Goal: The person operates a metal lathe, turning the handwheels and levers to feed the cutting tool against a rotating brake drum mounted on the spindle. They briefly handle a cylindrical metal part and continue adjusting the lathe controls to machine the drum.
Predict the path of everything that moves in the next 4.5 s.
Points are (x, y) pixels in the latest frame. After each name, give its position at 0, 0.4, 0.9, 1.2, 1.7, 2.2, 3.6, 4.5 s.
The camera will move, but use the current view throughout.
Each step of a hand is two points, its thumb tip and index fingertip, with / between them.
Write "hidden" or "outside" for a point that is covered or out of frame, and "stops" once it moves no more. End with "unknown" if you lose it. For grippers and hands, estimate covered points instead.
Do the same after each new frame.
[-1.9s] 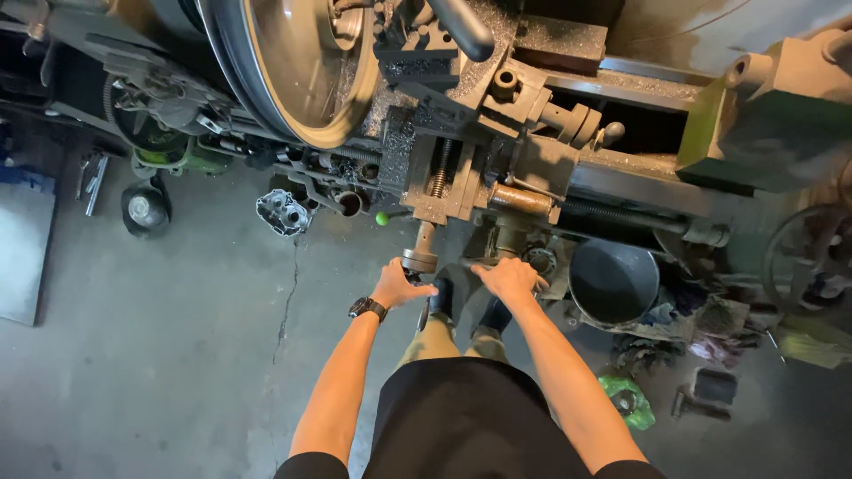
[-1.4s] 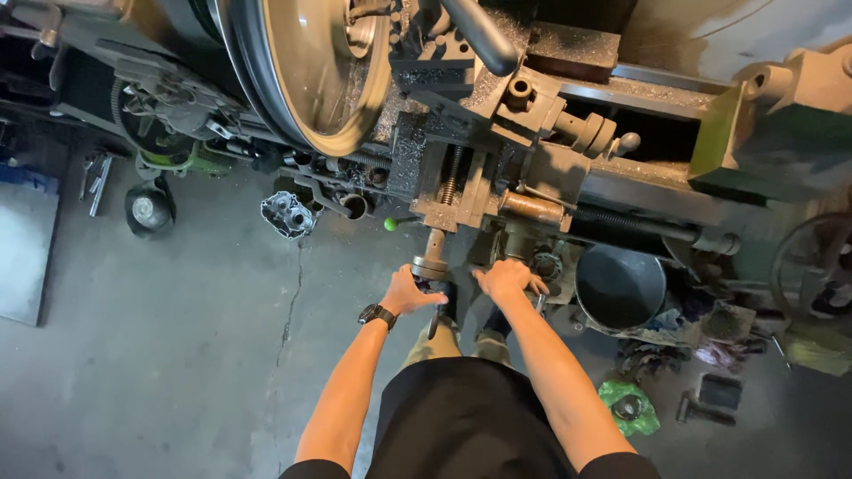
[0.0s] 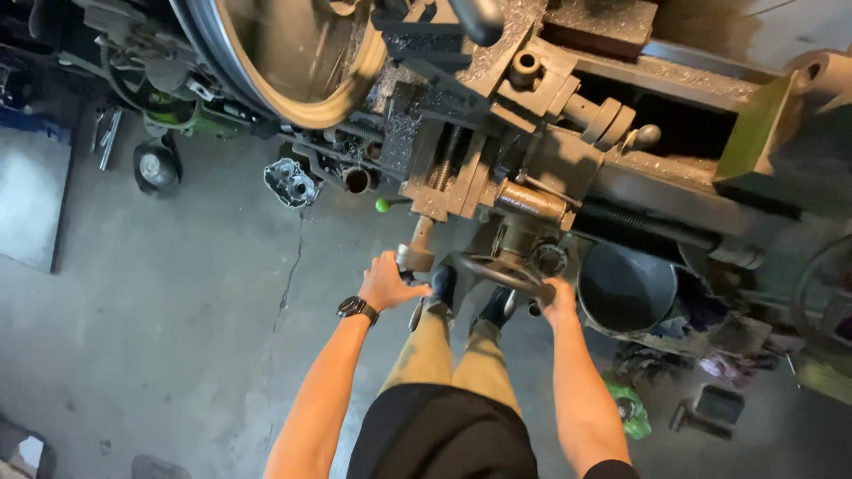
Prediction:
left hand: (431, 294)/(396, 262) (439, 287)/(398, 257) (439, 286)/(399, 254) (440, 287)/(401, 256) (439, 285)/(400, 258) (439, 287)/(401, 257) (438, 289)/(400, 264) (410, 272)/(395, 250)
right hand: (547, 279)/(549, 277) (536, 280)/(540, 278) (512, 276)/(539, 273) (499, 274)/(529, 280) (483, 268)/(519, 276) (471, 263)/(506, 266) (552, 275)/(549, 275) (497, 275)/(525, 276)

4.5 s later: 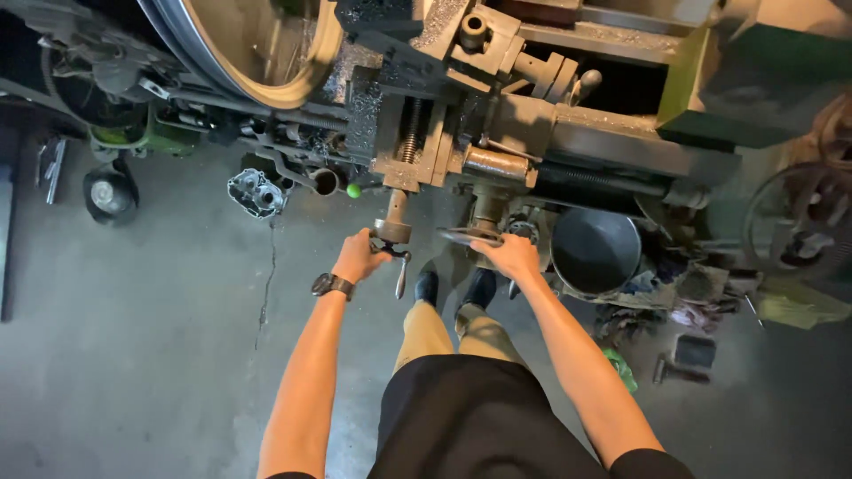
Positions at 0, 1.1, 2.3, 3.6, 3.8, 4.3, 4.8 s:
right hand: (473, 246)/(500, 246) (444, 238)/(476, 239) (517, 248)/(519, 244) (468, 245)/(498, 245) (462, 243)/(497, 248) (451, 242)/(485, 243) (451, 238)/(486, 239)

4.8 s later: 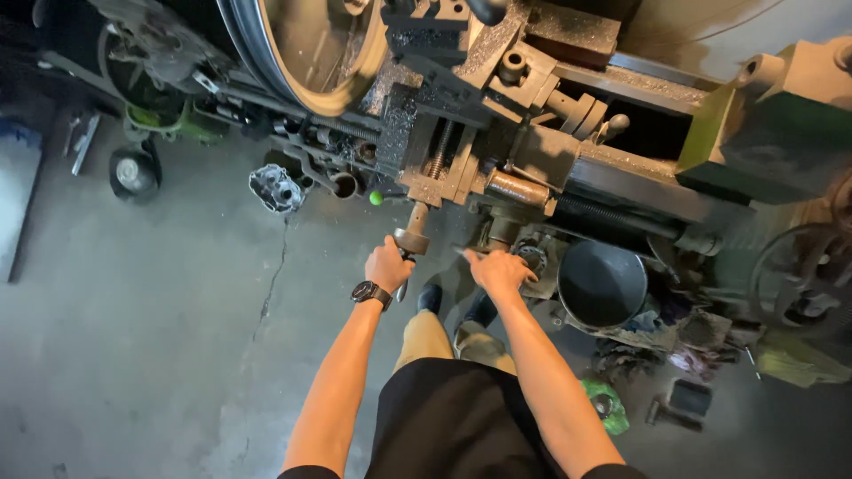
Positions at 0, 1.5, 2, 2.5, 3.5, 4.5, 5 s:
left hand: (412, 264)/(392, 249) (424, 255)/(415, 249) (424, 253)/(421, 248) (423, 252)/(423, 246) (423, 253)/(420, 247) (423, 257)/(411, 252) (426, 255)/(384, 247)
right hand: (466, 255)/(499, 260) (512, 279)/(522, 278) (487, 270)/(512, 270) (472, 264)/(505, 270) (466, 257)/(497, 263) (529, 271)/(521, 270) (506, 276)/(518, 279)

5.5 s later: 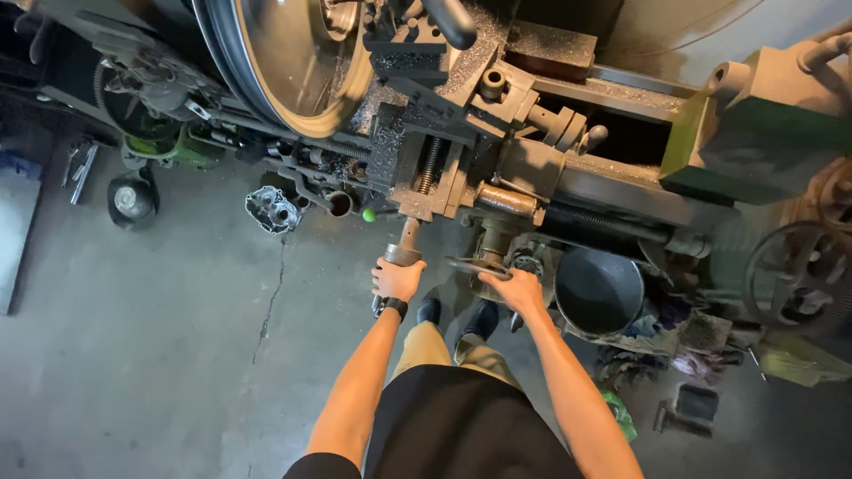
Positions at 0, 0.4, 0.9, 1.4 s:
left hand: (425, 264)/(382, 260) (424, 265)/(382, 260) (423, 269)/(379, 257) (414, 285)/(402, 260)
right hand: (481, 277)/(505, 278) (470, 274)/(500, 279) (461, 271)/(493, 279) (455, 270)/(486, 273)

